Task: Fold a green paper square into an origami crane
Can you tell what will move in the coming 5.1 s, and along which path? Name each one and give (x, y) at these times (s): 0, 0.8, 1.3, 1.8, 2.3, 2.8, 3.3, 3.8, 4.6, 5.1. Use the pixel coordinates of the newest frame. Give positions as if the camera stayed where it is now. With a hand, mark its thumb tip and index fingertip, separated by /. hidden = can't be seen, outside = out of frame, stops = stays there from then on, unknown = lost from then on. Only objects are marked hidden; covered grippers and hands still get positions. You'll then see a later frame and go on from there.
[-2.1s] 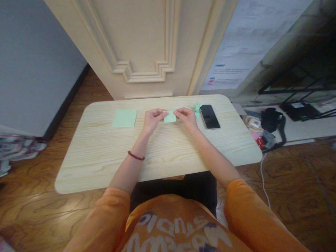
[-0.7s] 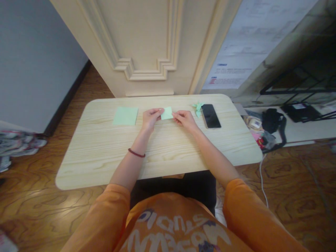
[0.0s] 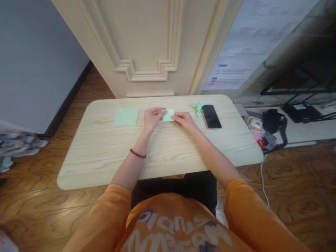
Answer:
partly folded green origami paper: (169, 115) (171, 118) (169, 118) (172, 113) (174, 111) (173, 111) (171, 112) (169, 118) (171, 112) (172, 111)
left hand: (169, 110)/(165, 109) (171, 112)/(169, 109) (169, 112)/(165, 107) (174, 115)/(169, 111) (173, 115)/(168, 108) (171, 113)/(166, 108) (174, 118)/(171, 113) (169, 113)/(165, 109) (172, 116)/(168, 112) (172, 114)/(167, 113)
right hand: (170, 117)/(174, 122) (169, 120)/(174, 122) (167, 123)/(173, 125) (170, 118)/(174, 121) (171, 117)/(174, 118) (169, 117)/(173, 122) (169, 120)/(174, 122) (166, 125)/(173, 126) (170, 119)/(174, 122) (173, 114)/(177, 117)

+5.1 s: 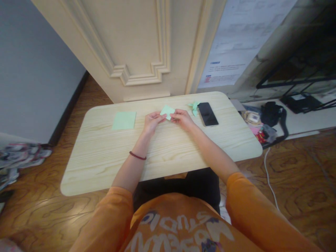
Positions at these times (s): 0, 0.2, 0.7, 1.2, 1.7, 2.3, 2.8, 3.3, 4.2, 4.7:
left hand: (168, 115)/(164, 114) (166, 112)/(164, 114) (165, 109)/(165, 113) (165, 111)/(167, 112) (163, 110)/(166, 111) (167, 110)/(168, 111) (171, 118)/(170, 112) (169, 114)/(169, 113) stops
right hand: (169, 115)/(174, 117) (170, 111)/(173, 115) (171, 110)/(173, 112) (173, 106)/(174, 110) (172, 109)/(173, 109) (171, 112)/(171, 108) (172, 116)/(170, 107) (171, 114)/(173, 108) stops

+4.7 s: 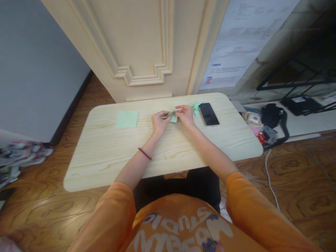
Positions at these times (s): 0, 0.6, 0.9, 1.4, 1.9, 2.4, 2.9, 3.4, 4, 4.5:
right hand: (173, 113)/(175, 108) (175, 113)/(175, 107) (175, 114)/(175, 107) (174, 112)/(173, 110) (171, 109)/(172, 112) (170, 116)/(172, 112) (169, 118)/(171, 116) stops

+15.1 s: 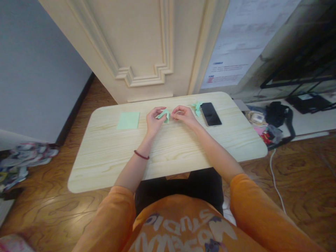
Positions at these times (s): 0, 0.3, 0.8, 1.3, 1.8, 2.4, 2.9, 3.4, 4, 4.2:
partly folded green origami paper: (165, 114) (168, 113) (171, 116) (172, 118) stops
left hand: (167, 114)/(166, 108) (168, 112)/(167, 110) (170, 113)/(169, 114) (171, 115)/(170, 115) (172, 115)/(169, 115) (173, 116)/(171, 112) (173, 117)/(171, 115) (173, 115)/(172, 117) (174, 117)/(172, 118) (175, 117)/(172, 118)
right hand: (170, 115)/(173, 114) (170, 112)/(171, 109) (171, 113)/(172, 113) (173, 115)/(173, 114) (173, 115)/(173, 114) (177, 106)/(175, 107) (173, 111)/(173, 112) (171, 113)/(173, 110) (173, 111)/(174, 110) (173, 111)/(173, 110)

